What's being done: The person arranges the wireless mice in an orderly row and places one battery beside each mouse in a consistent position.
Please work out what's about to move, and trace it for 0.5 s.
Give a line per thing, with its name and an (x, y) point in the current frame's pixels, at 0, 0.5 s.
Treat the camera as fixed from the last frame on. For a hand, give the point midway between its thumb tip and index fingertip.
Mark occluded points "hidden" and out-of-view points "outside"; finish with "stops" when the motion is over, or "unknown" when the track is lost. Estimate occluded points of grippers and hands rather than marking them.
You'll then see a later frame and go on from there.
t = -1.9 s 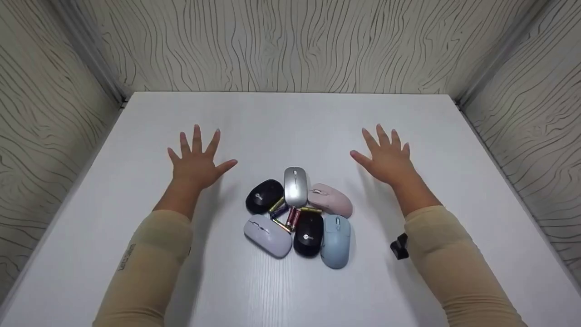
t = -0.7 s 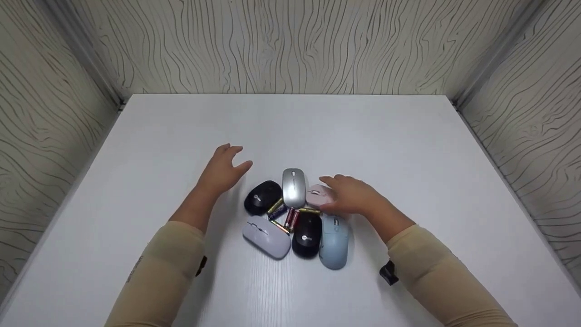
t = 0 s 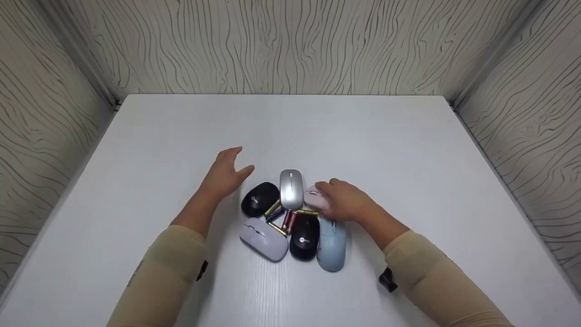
pink mouse: (324, 201) (343, 171)
left hand: (254, 165) (275, 158)
right hand: (326, 206) (347, 175)

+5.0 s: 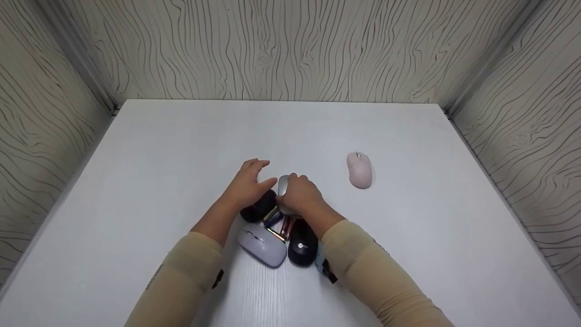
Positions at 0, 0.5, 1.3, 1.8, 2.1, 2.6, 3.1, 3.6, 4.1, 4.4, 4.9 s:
silver mouse: (289, 194) (289, 193) (304, 168) stops
right hand: (292, 197) (292, 195) (309, 168) (307, 169) (306, 170) (305, 171) (307, 168) (307, 179) (306, 177) (307, 175) (316, 171)

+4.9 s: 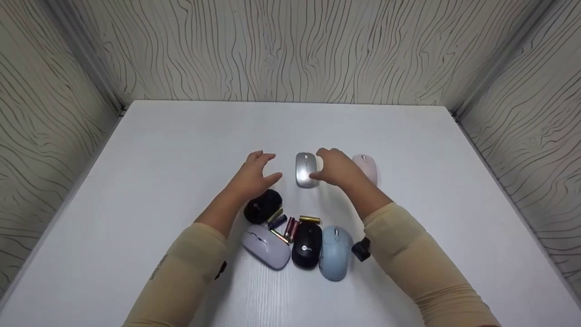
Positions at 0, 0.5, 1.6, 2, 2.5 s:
black mouse: (262, 206) (262, 206) (260, 201) (256, 185) (251, 174)
left hand: (285, 173) (281, 189) (271, 213) (265, 196) (258, 181)
right hand: (321, 173) (324, 190) (314, 194) (300, 188) (283, 184)

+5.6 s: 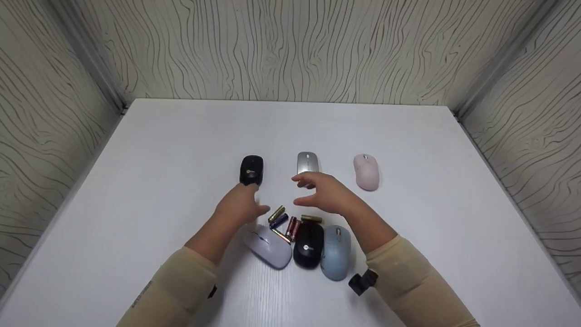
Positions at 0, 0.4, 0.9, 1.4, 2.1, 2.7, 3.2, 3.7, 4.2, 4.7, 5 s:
lavender mouse: (267, 245) (267, 245) (266, 246) (262, 244) (259, 239) (250, 219) (248, 211) stops
left hand: (269, 206) (279, 237) (281, 240) (280, 235) (274, 236) (262, 217) (258, 211) (260, 209) (263, 203) (287, 221) (298, 232)
right hand: (300, 199) (304, 206) (304, 207) (305, 207) (304, 208) (298, 202) (294, 200) (292, 202) (301, 209) (314, 219) (316, 235)

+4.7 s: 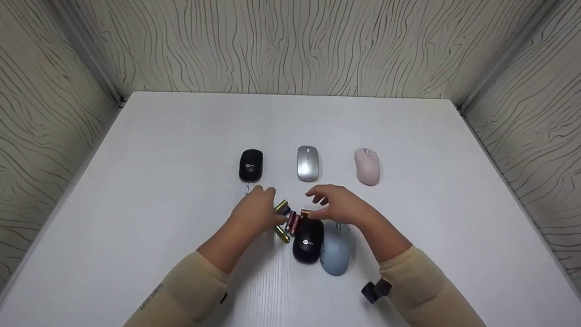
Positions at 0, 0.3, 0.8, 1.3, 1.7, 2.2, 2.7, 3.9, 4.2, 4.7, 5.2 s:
black mouse: (308, 240) (308, 240) (307, 238) (306, 243) (302, 245) (302, 245) (301, 245) (300, 244) (299, 244) (303, 225) (311, 185)
green and gold battery: (281, 233) (281, 233) (281, 233) (283, 237) (275, 238) (266, 244) hidden hidden hidden hidden hidden
gold and blue battery: (281, 207) hidden hidden hidden hidden (275, 199) stops
dark blue battery: (284, 212) hidden hidden hidden (280, 204) stops
red battery: (290, 221) (290, 221) (290, 221) (288, 217) (285, 217) (277, 217) (282, 218) stops
red battery: (295, 224) (295, 224) (295, 224) (292, 219) (287, 221) stops
left hand: (287, 215) (298, 227) (296, 229) (294, 226) (291, 222) (280, 224) (268, 251) (285, 221) stops
right hand: (314, 214) (316, 230) (307, 245) (307, 249) (297, 248) (294, 240) (295, 241) (293, 244) (293, 244) (300, 223) (312, 180)

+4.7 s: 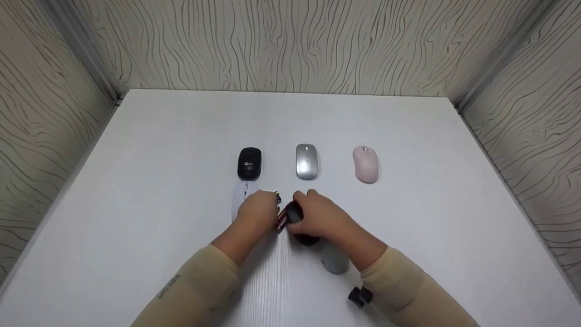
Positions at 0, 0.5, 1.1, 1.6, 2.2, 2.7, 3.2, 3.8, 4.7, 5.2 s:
black mouse: (302, 223) (310, 183) (312, 187) (311, 197) (310, 203) stops
light blue mouse: (336, 246) (336, 246) (336, 246) (336, 246) (336, 246) (336, 246) (336, 246) (336, 246) (338, 244) (346, 240)
gold battery: (310, 203) (310, 203) (310, 211) (309, 228) (310, 237) hidden hidden hidden hidden hidden
left hand: (281, 217) (282, 217) (279, 213) (300, 230) (304, 241) (293, 237) (292, 235) (291, 231) (289, 221) (295, 222)
right hand: (298, 221) (311, 179) (312, 181) (311, 191) (308, 197) (307, 197) (308, 199) (326, 211) (336, 239) (344, 232)

